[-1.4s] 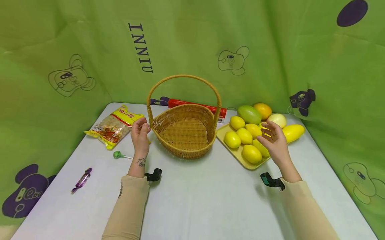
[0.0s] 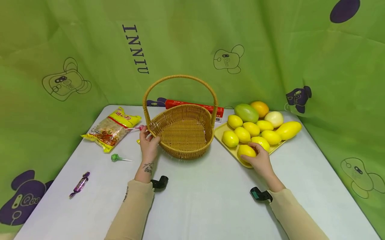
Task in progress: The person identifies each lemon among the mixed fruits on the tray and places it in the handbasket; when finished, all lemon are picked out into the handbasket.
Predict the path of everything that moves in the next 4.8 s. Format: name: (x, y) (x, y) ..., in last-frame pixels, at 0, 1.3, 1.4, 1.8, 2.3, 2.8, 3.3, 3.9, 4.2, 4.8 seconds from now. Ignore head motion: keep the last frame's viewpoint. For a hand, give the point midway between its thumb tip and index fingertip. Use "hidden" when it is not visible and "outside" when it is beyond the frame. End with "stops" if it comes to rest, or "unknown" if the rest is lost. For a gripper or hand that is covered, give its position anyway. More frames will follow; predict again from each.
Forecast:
yellow lemon: (247, 153) (186, 120) (180, 117) (167, 113) (201, 141) stops
right hand: (246, 150) (182, 118) (176, 115) (165, 112) (171, 112) (216, 125) (265, 138) (263, 142) (259, 143) (260, 138)

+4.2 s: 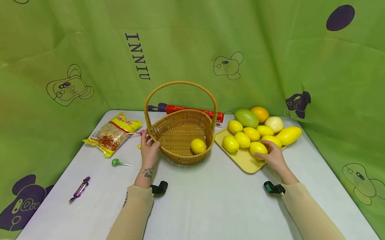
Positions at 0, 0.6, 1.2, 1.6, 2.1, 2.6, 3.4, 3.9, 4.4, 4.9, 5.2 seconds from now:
yellow lemon: (259, 151) (261, 146) (232, 139) (198, 132) (180, 124) (166, 139) stops
right hand: (259, 148) (259, 143) (231, 137) (196, 130) (177, 119) (187, 122) (262, 130) (275, 131) (270, 137) (267, 141) (270, 138)

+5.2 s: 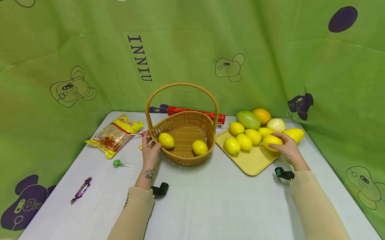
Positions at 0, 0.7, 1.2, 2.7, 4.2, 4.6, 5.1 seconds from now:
yellow lemon: (273, 143) (242, 137) (198, 132) (196, 135) stops
right hand: (271, 140) (240, 134) (195, 130) (216, 134) (265, 129) (265, 130) (266, 125)

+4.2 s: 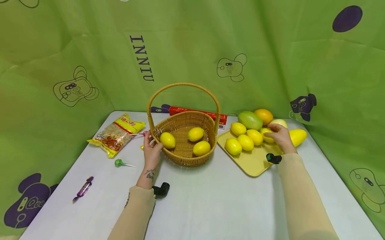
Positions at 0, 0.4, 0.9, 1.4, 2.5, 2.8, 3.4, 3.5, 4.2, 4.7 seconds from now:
yellow lemon: (268, 135) (267, 135) (268, 130) (254, 130) (176, 148) stops
yellow lemon: (254, 137) (254, 137) (254, 137) (254, 137) (254, 137) (254, 137) (254, 137) (254, 137) (255, 137) (262, 133)
right hand: (267, 129) (267, 131) (268, 125) (252, 125) (194, 138) (207, 137) (257, 129) (258, 130) (256, 134) (264, 130)

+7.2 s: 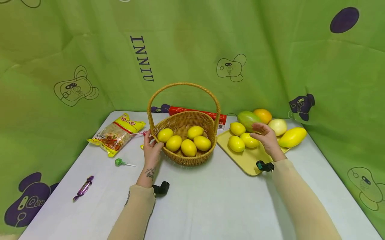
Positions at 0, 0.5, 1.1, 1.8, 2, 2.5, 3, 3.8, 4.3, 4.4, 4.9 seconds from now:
yellow lemon: (249, 140) (248, 140) (251, 135) (219, 142) (212, 142) (194, 142) (183, 149) stops
right hand: (252, 129) (250, 136) (249, 133) (218, 139) (210, 139) (191, 140) (193, 135) (241, 134) (240, 139) (239, 139) (237, 137)

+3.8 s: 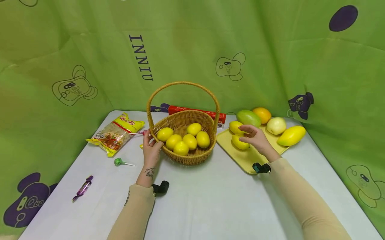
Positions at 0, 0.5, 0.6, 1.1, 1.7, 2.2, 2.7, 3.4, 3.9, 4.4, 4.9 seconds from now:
yellow lemon: (241, 142) (240, 142) (240, 142) (237, 138) (200, 130) (182, 114) (182, 128) stops
right hand: (240, 133) (239, 138) (239, 138) (236, 136) (198, 126) (180, 110) (174, 113) (211, 135) (237, 121) (234, 123) (234, 124)

